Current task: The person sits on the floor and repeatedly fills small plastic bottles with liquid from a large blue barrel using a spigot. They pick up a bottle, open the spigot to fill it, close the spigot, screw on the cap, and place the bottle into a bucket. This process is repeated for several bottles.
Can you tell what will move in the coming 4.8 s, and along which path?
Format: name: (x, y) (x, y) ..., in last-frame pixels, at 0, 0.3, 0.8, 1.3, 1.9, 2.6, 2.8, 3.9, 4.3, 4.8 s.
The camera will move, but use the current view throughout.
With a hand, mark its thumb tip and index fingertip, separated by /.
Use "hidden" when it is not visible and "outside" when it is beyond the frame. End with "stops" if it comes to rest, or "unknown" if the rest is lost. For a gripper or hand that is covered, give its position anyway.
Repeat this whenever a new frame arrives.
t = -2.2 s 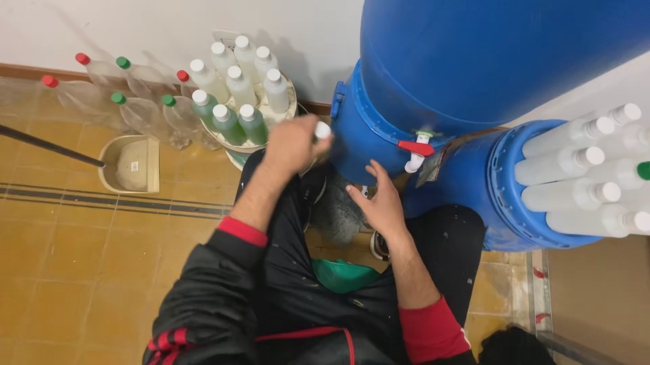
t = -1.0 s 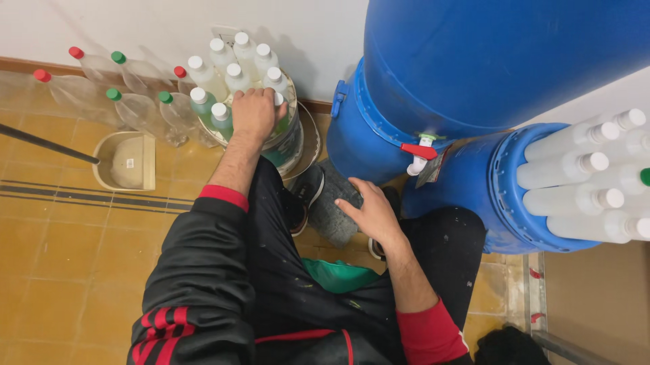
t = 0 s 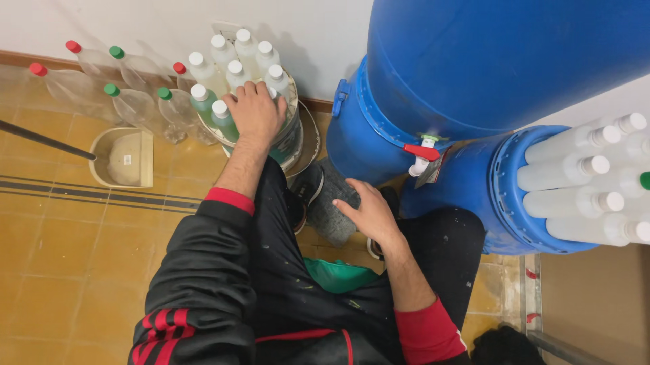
small translucent plastic bottle: (278, 85) (278, 85) (275, 85) (332, 124) (348, 208) (364, 183) (370, 184) (401, 180) (405, 187) (405, 185)
white screw cap: (275, 71) (275, 71) (300, 89) (328, 109) (344, 163) (361, 148) (364, 153) (382, 164) hidden hidden
left hand: (281, 101)/(264, 93) (285, 88)/(268, 68) (285, 80)/(282, 76) (329, 115)/(322, 98) (364, 168)/(375, 167) (368, 155)/(367, 143) (381, 158)/(378, 139) (405, 156)/(394, 137) (420, 165)/(396, 144) (427, 165)/(399, 150)
right hand: (335, 201)/(348, 180) (333, 203)/(347, 181) (333, 204)/(345, 182) (337, 199)/(351, 175) (337, 217)/(332, 199) (347, 182)/(365, 172) (353, 180)/(369, 168) (383, 179)/(407, 167) (385, 185)/(409, 172) (391, 189)/(411, 179)

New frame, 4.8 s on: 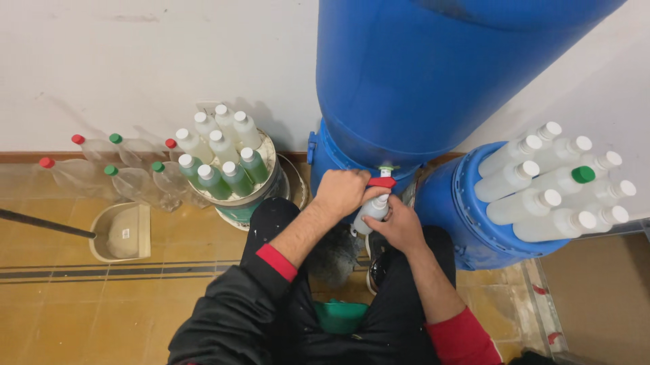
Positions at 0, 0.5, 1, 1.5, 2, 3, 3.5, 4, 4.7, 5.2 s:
left hand: (386, 193)/(362, 184) (393, 197)/(369, 206) (392, 192)/(367, 207) (396, 194)/(374, 209) (399, 196)/(381, 214) (354, 212)/(362, 200) (360, 218)/(363, 199) (364, 230)/(366, 201) (363, 221)/(367, 202) (362, 220)/(367, 202)
right hand: (363, 220)/(381, 209) (367, 214)/(379, 207) (366, 213)/(377, 204) (370, 213)/(380, 199) (376, 210)/(380, 204) (362, 216)/(378, 196) stops

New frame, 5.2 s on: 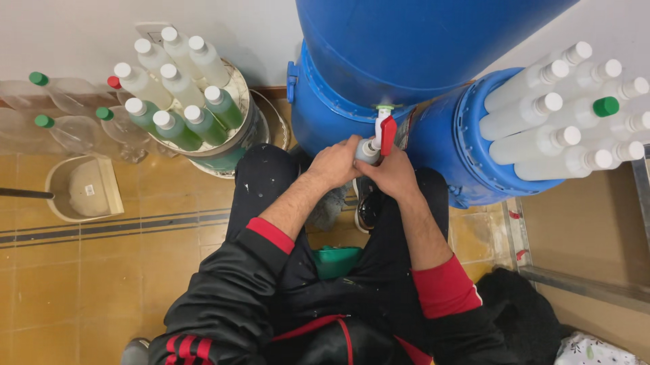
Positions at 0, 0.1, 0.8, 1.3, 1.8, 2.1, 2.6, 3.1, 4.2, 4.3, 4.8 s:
left hand: (356, 165)/(360, 144) (356, 165)/(360, 144) (360, 166)/(362, 142) (361, 166)/(362, 144) (369, 167)/(361, 143) stops
right hand: (353, 161)/(370, 140) (353, 162)/(370, 141) (352, 161)/(369, 140) (354, 162)/(372, 141) (363, 150)/(386, 131) (368, 141)/(385, 134) (374, 141)/(386, 138) stops

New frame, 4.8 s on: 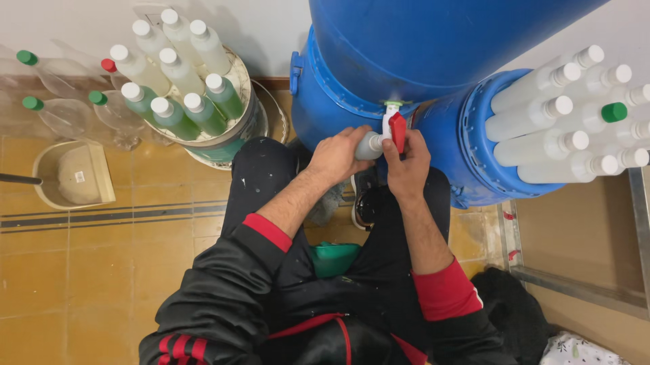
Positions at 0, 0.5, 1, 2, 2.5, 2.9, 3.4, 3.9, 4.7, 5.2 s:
left hand: (373, 164)/(371, 130) (376, 166)/(374, 132) (376, 167)/(372, 135) (368, 169)/(363, 140) (369, 170)/(363, 141) (369, 169)/(363, 139) stops
right hand: (386, 138)/(392, 133) (384, 139)/(391, 134) (384, 138)/(390, 135) (386, 139)/(405, 118) (393, 138)/(403, 121) (405, 136)/(404, 119) (414, 141)/(395, 133) (412, 140)/(394, 134) (417, 140)/(393, 131) (419, 139)/(393, 133)

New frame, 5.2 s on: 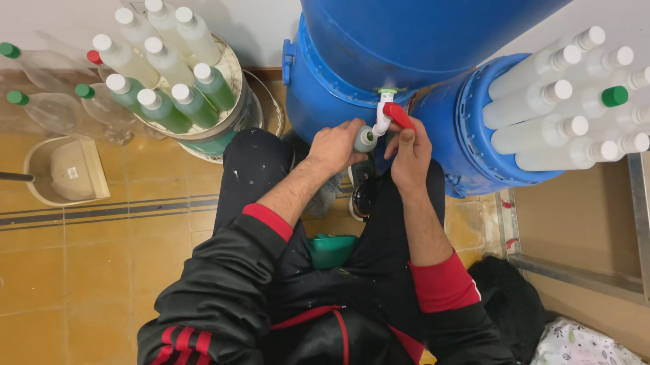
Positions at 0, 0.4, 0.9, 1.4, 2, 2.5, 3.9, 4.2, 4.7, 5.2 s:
small translucent plastic bottle: (363, 142) (363, 142) (362, 141) (364, 140) (364, 142) (365, 141) (365, 141) (360, 140) (351, 133) (347, 133)
left hand: (366, 158)/(362, 128) (366, 157)/(363, 126) (365, 157)/(363, 125) (368, 156)/(364, 123) (368, 157)/(363, 125) (369, 156)/(363, 124) (368, 157)/(362, 125) (365, 155)/(358, 123) (357, 149)/(348, 117) (350, 147)/(343, 115)
right hand: (414, 127)/(388, 121) (414, 127)/(387, 120) (415, 129)/(388, 121) (417, 125)/(386, 122) (420, 130)/(388, 125) (422, 127)/(389, 125) (435, 115)/(393, 114) (434, 117)/(393, 115) (395, 121)/(390, 118) (385, 118)/(386, 110)

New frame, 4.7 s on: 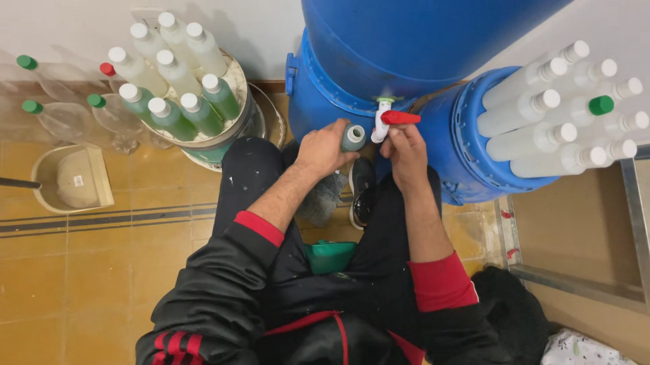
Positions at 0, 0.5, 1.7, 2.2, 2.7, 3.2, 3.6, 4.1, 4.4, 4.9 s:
small translucent plastic bottle: (350, 141) (347, 141) (350, 141) (351, 141) (348, 142) (350, 144) (347, 147) (350, 164) stops
left hand: (356, 156)/(348, 126) (350, 154)/(342, 124) (354, 156)/(346, 126) (353, 155)/(347, 125) (351, 158)/(344, 126) (358, 162)/(347, 129) (357, 163)/(346, 126) (363, 148)/(363, 137) (359, 144)/(352, 139) (357, 146)/(351, 144)
right hand: (393, 130)/(388, 127) (383, 127)/(384, 119) (381, 124)/(385, 118) (384, 125)/(381, 121) (387, 138)/(377, 139) (344, 169)/(350, 148) (335, 166)/(349, 142) (331, 175)/(344, 154) stops

